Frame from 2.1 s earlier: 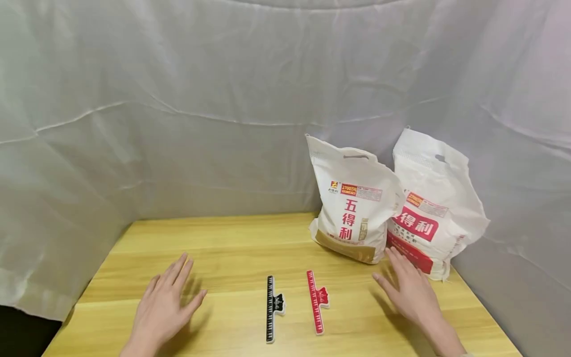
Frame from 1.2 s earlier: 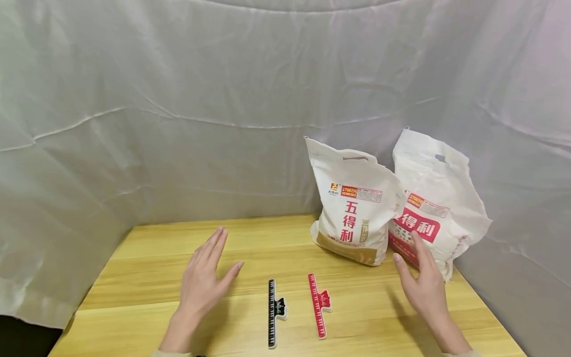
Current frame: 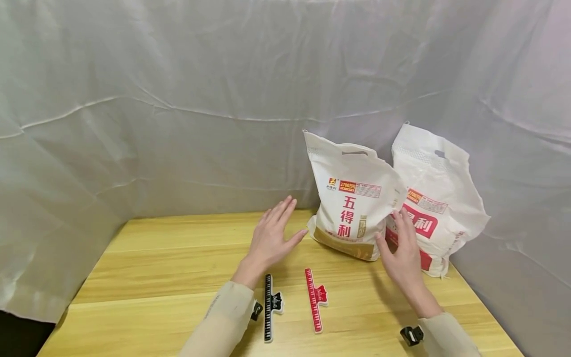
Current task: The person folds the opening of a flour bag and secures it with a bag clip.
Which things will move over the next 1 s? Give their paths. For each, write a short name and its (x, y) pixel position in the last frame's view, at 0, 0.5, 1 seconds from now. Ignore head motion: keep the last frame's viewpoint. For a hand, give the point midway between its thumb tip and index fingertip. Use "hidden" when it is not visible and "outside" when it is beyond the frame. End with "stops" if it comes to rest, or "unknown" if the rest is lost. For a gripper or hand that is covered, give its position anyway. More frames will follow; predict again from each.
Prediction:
left hand: (302, 215) (319, 206) (329, 201)
right hand: (386, 222) (377, 221) (369, 221)

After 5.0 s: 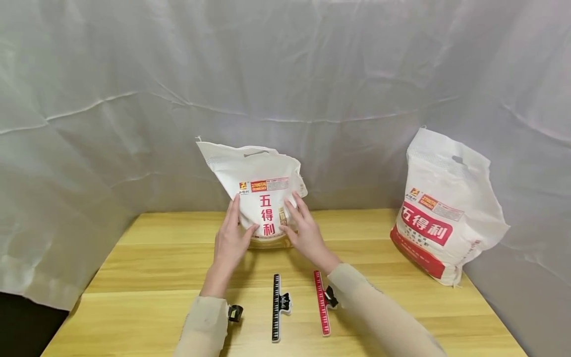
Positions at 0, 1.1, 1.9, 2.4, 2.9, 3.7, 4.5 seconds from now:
white flour bag with gold bottom band: (262, 197) (218, 197) (197, 198) stops
left hand: (248, 209) (206, 211) (184, 213) (182, 211) (182, 201) (192, 162) unknown
right hand: (284, 213) (243, 210) (224, 211) (227, 210) (237, 204) (241, 180) unknown

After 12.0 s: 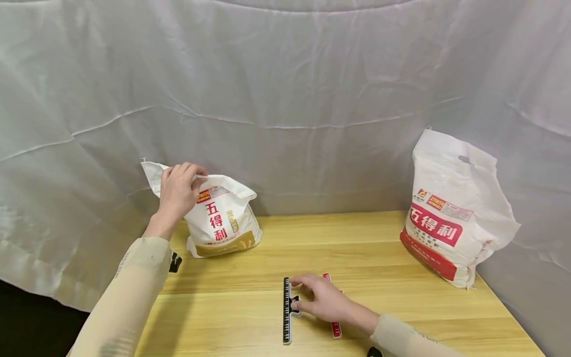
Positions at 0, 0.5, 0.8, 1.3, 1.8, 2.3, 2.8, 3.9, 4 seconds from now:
black bag clip: (288, 309) (288, 309) (288, 309) (290, 307) (289, 303) (288, 298) (283, 280) (272, 230) (269, 226)
right hand: (292, 292) (293, 302) (294, 304) (296, 305) (296, 301) (293, 294) (292, 277) (280, 229) (278, 224)

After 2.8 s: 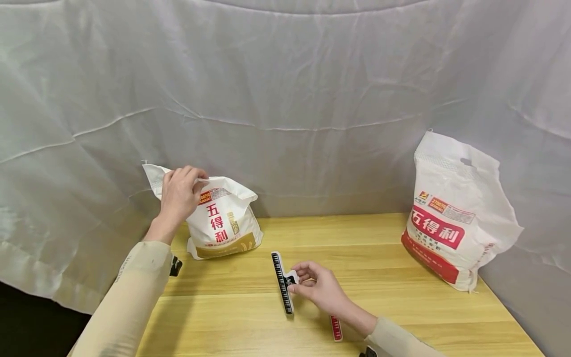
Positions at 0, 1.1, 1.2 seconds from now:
black bag clip: (284, 283) (273, 232) (270, 228)
right hand: (292, 279) (281, 230) (279, 226)

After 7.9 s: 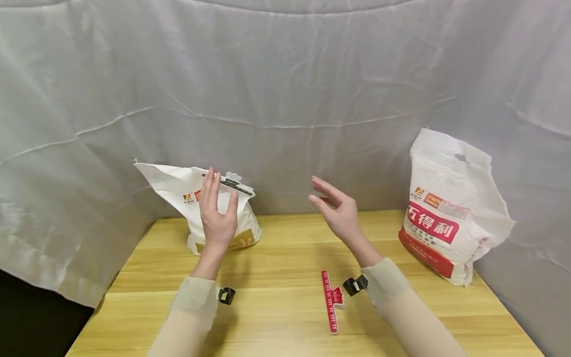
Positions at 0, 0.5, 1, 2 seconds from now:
left hand: (230, 183) (265, 193) (303, 202) (364, 211)
right hand: (313, 189) (354, 190) (400, 198) (481, 221)

